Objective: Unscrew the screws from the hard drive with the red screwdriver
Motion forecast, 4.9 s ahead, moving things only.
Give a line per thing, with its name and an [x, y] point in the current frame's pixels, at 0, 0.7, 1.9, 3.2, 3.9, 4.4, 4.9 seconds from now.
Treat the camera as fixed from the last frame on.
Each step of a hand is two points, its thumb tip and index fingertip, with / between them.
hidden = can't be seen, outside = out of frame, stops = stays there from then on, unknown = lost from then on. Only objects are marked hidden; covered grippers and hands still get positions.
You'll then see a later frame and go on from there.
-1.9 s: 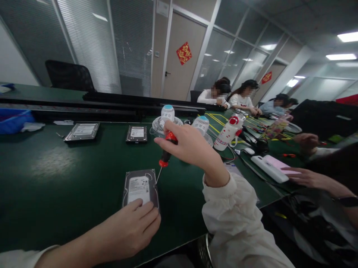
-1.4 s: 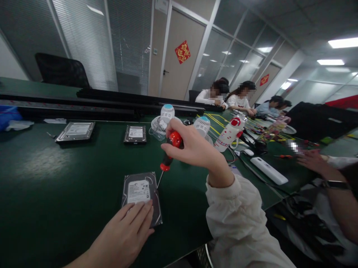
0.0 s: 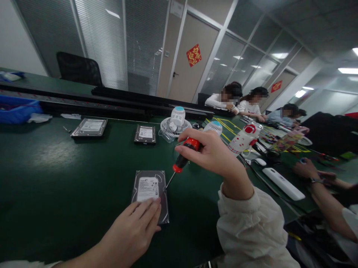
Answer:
right hand: [177, 149]/[178, 146] [178, 150]/[175, 143] [180, 151]/[182, 150] [172, 145]/[178, 142] [171, 142]/[183, 143] [172, 142]/[183, 143] [173, 146]/[181, 145]

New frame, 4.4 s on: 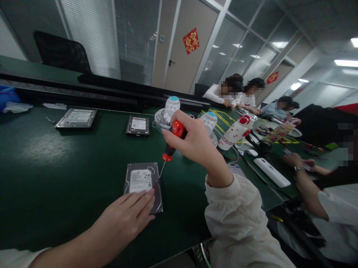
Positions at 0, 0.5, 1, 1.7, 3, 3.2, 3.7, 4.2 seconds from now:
right hand: [162, 132]/[175, 133] [164, 135]/[173, 135] [167, 141]/[166, 135] [164, 142]/[166, 135] [166, 138]/[163, 131] [164, 138]/[167, 135] [167, 141]/[165, 131] [166, 139]/[171, 138]

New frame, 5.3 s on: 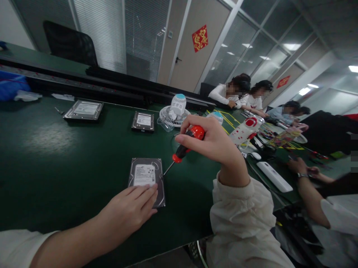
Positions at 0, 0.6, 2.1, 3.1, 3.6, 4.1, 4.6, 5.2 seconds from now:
right hand: [178, 137]/[182, 139] [179, 136]/[187, 140] [172, 141]/[176, 134] [172, 136]/[171, 128] [179, 140]/[171, 124] [172, 135]/[178, 136] [180, 139]/[172, 129] [175, 136]/[176, 132]

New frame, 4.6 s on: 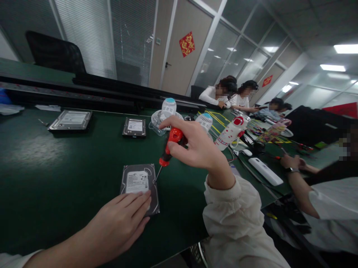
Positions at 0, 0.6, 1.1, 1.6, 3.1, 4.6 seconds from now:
right hand: [167, 144]/[159, 134] [161, 141]/[163, 136] [168, 144]/[164, 134] [161, 143]/[160, 134] [167, 143]/[162, 133] [160, 140]/[156, 136]

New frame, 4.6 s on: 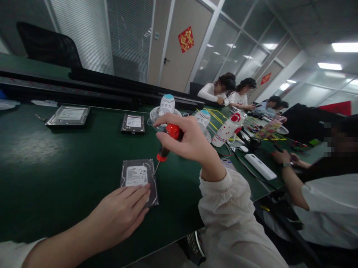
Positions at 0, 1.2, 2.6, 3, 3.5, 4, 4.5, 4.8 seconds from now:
right hand: [159, 134]/[154, 130] [161, 136]/[166, 136] [157, 133]/[170, 132] [157, 133]/[169, 132] [159, 133]/[168, 131] [162, 139]/[165, 129] [167, 142]/[163, 135] [167, 140]/[163, 126]

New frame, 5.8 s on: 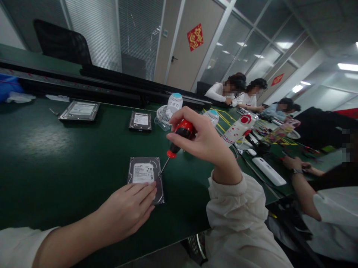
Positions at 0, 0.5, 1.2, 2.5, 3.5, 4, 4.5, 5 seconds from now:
right hand: [172, 137]/[171, 129] [177, 137]/[172, 128] [170, 137]/[172, 125] [170, 136]/[171, 133] [173, 135]/[165, 132] [168, 129]/[164, 131] [167, 129]/[165, 132] [177, 132]/[169, 130]

